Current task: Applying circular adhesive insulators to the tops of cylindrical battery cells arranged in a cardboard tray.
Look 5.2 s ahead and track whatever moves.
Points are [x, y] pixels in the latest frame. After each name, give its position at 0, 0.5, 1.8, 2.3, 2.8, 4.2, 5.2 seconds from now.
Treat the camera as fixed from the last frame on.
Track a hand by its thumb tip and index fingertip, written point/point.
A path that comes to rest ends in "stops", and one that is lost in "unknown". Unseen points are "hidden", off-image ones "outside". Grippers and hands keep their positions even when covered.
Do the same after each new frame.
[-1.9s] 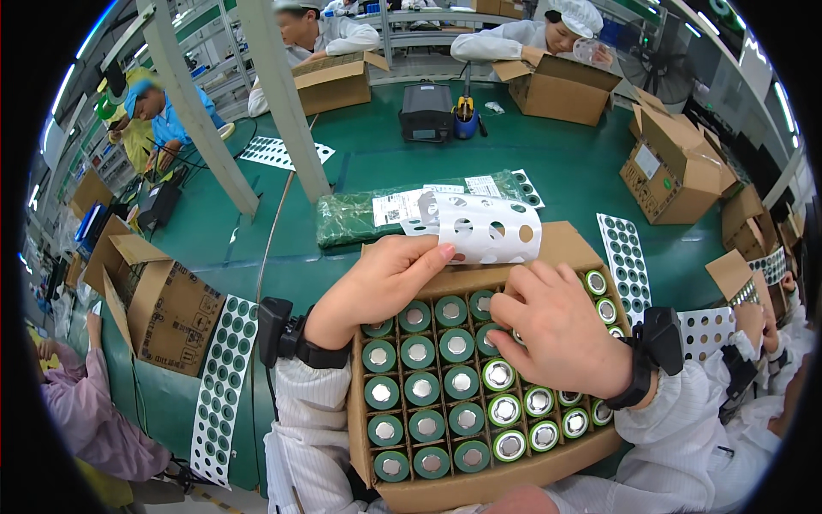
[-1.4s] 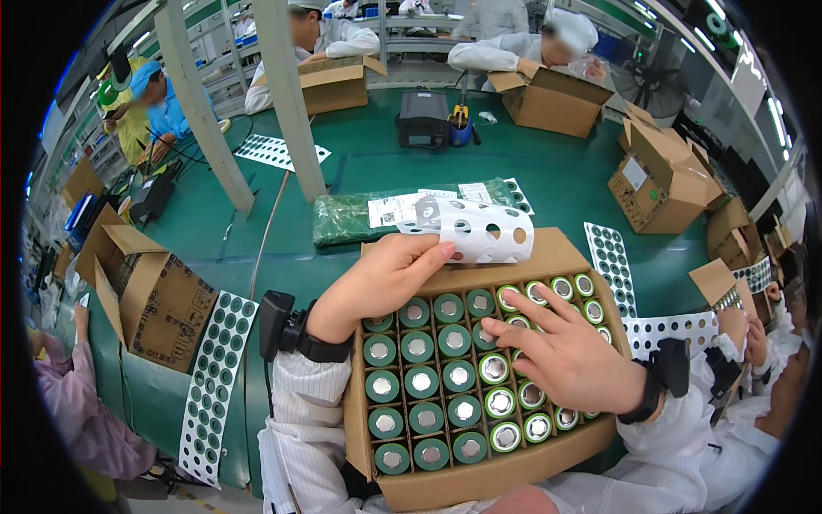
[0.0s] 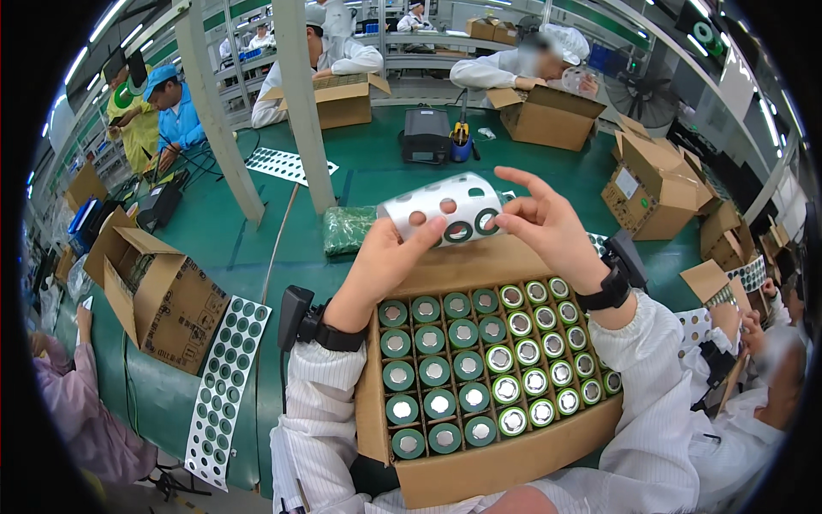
white perforated sticker backing sheet: [441, 211] [424, 227] [426, 237] [424, 233] [430, 224] [435, 229] [435, 229]
green adhesive insulator ring: [487, 221] [489, 238] [484, 256] hidden hidden [501, 360] [499, 360]
left hand: [429, 213]/[444, 206] [446, 236]/[454, 218] [441, 237]/[455, 239] [439, 237]/[455, 240] [437, 233]/[450, 229] [446, 236]/[454, 236] unknown
right hand: [501, 218]/[502, 174] [495, 234]/[494, 221] [508, 262]/[505, 249] unknown

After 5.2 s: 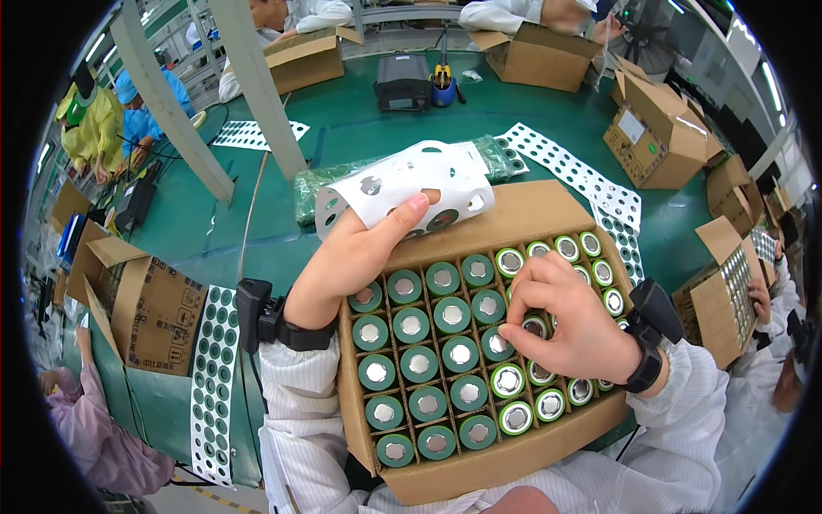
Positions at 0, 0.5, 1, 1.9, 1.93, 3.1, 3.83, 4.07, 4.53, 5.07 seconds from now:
white perforated sticker backing sheet: [407, 188] [407, 188] [409, 185] [416, 190] [418, 190] [427, 169] [419, 171] [412, 175] [417, 186] [435, 180]
green adhesive insulator ring: hidden hidden hidden hidden hidden [470, 171] [472, 180] [476, 187] hidden hidden
right hand: [511, 332]/[525, 326] [527, 357]/[518, 334] [549, 386]/[534, 364] [489, 220]/[492, 194] [482, 228]/[485, 205] [462, 321]/[481, 287] [488, 205]/[487, 190] [495, 185]/[492, 163] [491, 220]/[490, 202] [549, 276]/[558, 266]

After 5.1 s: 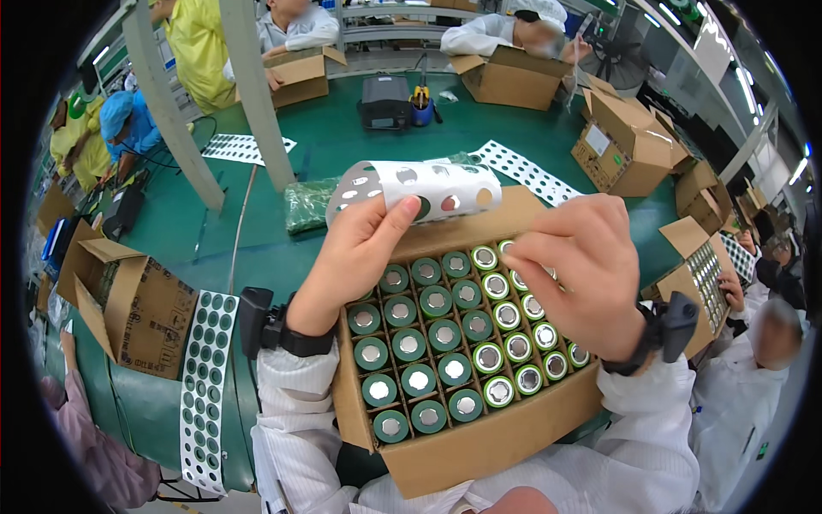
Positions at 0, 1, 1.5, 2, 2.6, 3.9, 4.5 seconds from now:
white perforated sticker backing sheet: [421, 189] [428, 203] stops
left hand: [413, 204]/[430, 207] [419, 223]/[424, 225] [421, 224]/[428, 226] unknown
right hand: [519, 262]/[525, 252] [504, 357]/[516, 351] [501, 358]/[515, 351] unknown

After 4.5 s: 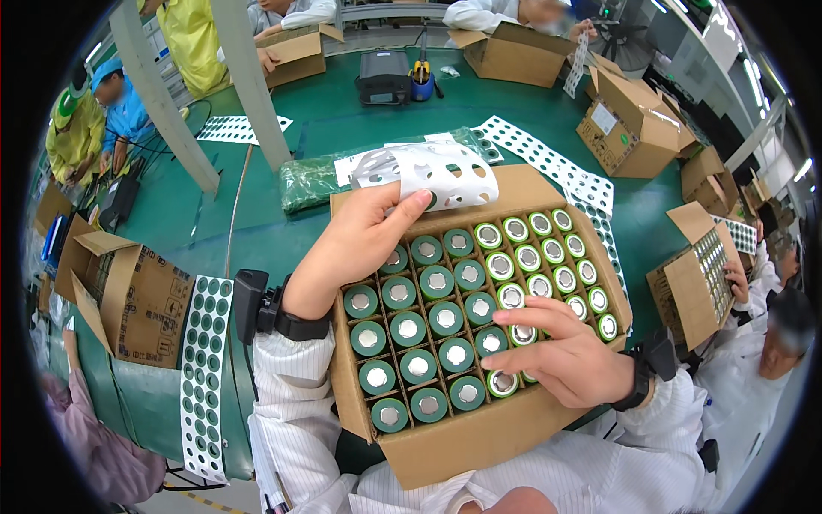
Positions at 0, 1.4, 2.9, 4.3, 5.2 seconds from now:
white perforated sticker backing sheet: [430, 175] [164, 297] [379, 244] [420, 258] [416, 250]
green adhesive insulator ring: hidden [138, 334] hidden [500, 374] [500, 376]
left hand: [424, 197]/[433, 197] [116, 364]/[129, 304] [425, 302]/[452, 280] [428, 308]/[443, 282] [436, 317]/[451, 291]
right hand: [530, 367]/[504, 362] [559, 294]/[537, 296] [469, 318]/[474, 307] [518, 364]/[525, 357] unknown

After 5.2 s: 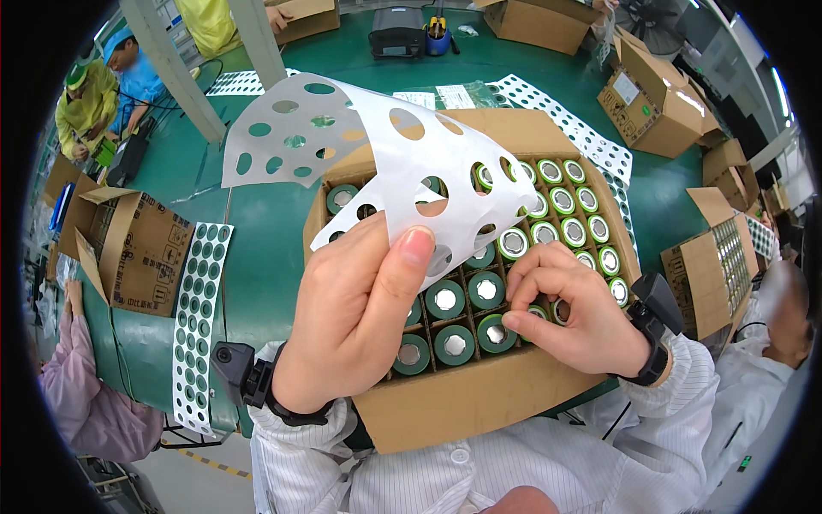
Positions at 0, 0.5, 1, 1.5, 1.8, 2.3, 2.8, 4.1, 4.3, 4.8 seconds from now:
white perforated sticker backing sheet: [401, 167] [404, 170] [403, 170] [402, 169] [406, 171] [410, 172] [408, 173] [406, 180] [390, 172] [195, 212]
left hand: [418, 241]/[441, 220] [421, 242]/[444, 230] [419, 241]/[439, 224] [419, 240]/[440, 224] [422, 242]/[445, 229] [424, 242]/[447, 235] [419, 242]/[433, 252] [404, 240]/[430, 230] [368, 231]/[398, 225] [93, 242]/[142, 208]

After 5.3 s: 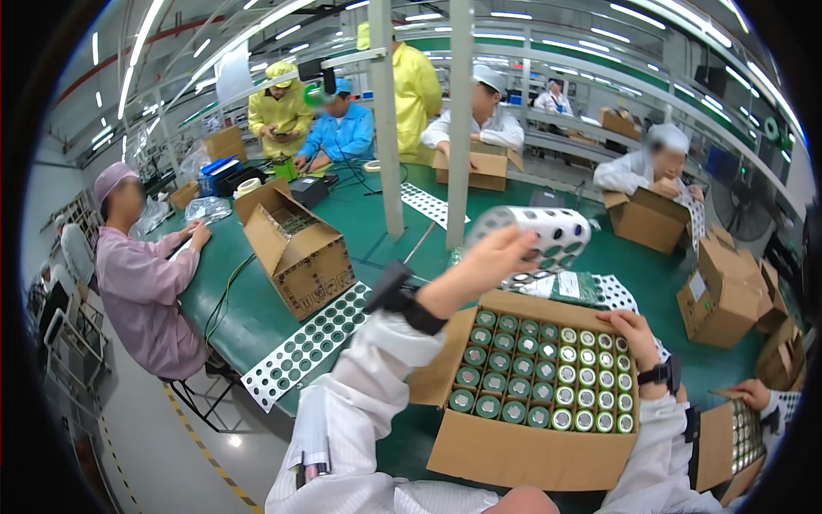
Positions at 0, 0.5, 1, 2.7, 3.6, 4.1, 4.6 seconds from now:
white perforated sticker backing sheet: [533, 240] [563, 254] [558, 267] [537, 255] stops
left hand: [528, 234]/[541, 229] [564, 259]/[576, 254] [550, 268]/[565, 259] [525, 260]/[542, 254] [524, 266]/[542, 264] stops
right hand: [612, 315]/[601, 317] [629, 312]/[621, 327] [614, 309]/[605, 327] [583, 259]/[576, 263] stops

